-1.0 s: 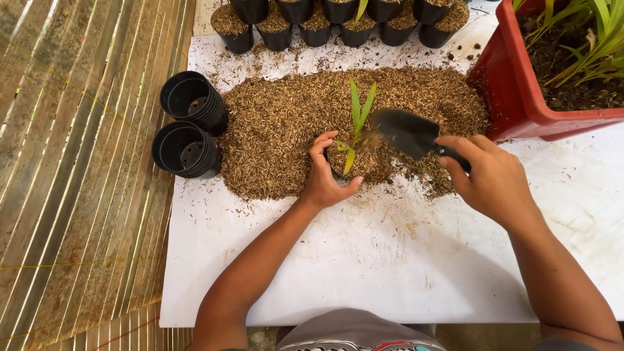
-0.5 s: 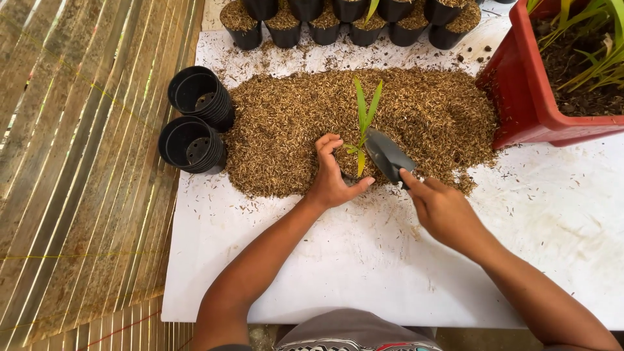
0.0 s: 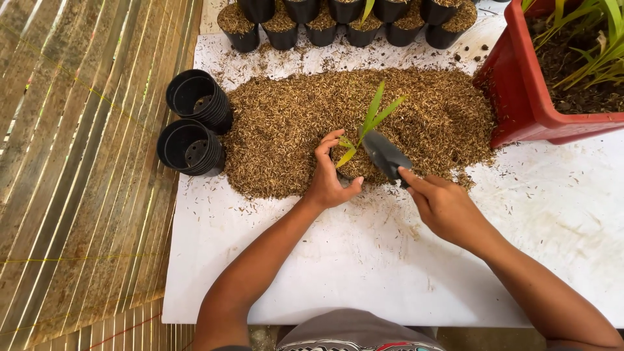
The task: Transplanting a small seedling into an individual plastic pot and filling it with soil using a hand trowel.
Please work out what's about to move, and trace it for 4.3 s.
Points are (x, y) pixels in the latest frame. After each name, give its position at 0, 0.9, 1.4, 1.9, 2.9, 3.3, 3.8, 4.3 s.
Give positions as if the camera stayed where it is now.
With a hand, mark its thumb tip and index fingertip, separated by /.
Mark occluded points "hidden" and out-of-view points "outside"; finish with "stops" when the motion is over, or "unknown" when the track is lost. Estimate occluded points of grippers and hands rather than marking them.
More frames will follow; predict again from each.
right hand: (411, 192)/(401, 177) (416, 184)/(406, 173) (412, 182)/(403, 172) (413, 180)/(404, 171) (410, 173)/(406, 170) (411, 174)/(405, 170) (414, 174)/(406, 169) (420, 167)/(412, 164)

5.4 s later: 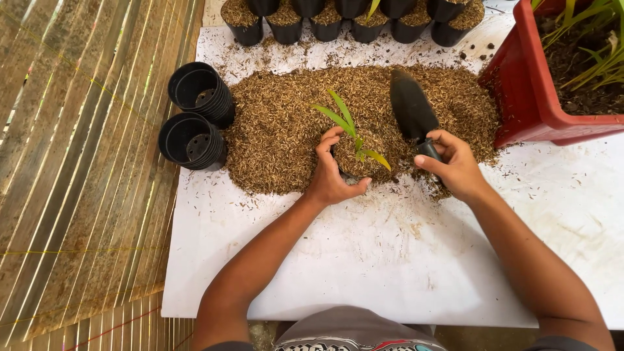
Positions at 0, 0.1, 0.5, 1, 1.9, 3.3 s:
dark metal hand trowel: (418, 122) (418, 127) (408, 131) stops
small black pot with green seedling: (355, 157) (355, 157) (354, 158) (355, 158) (358, 157) (273, 28)
left hand: (371, 179)/(341, 140) (371, 178)/(341, 140) (372, 179)/(340, 140) (373, 180)/(342, 139) (368, 184)/(343, 137) (292, 48)/(243, 7)
right hand: (415, 159)/(415, 142) (409, 156)/(411, 147) (393, 165)/(411, 153) (421, 157)/(430, 151) (425, 155)/(430, 146) (423, 155)/(428, 146)

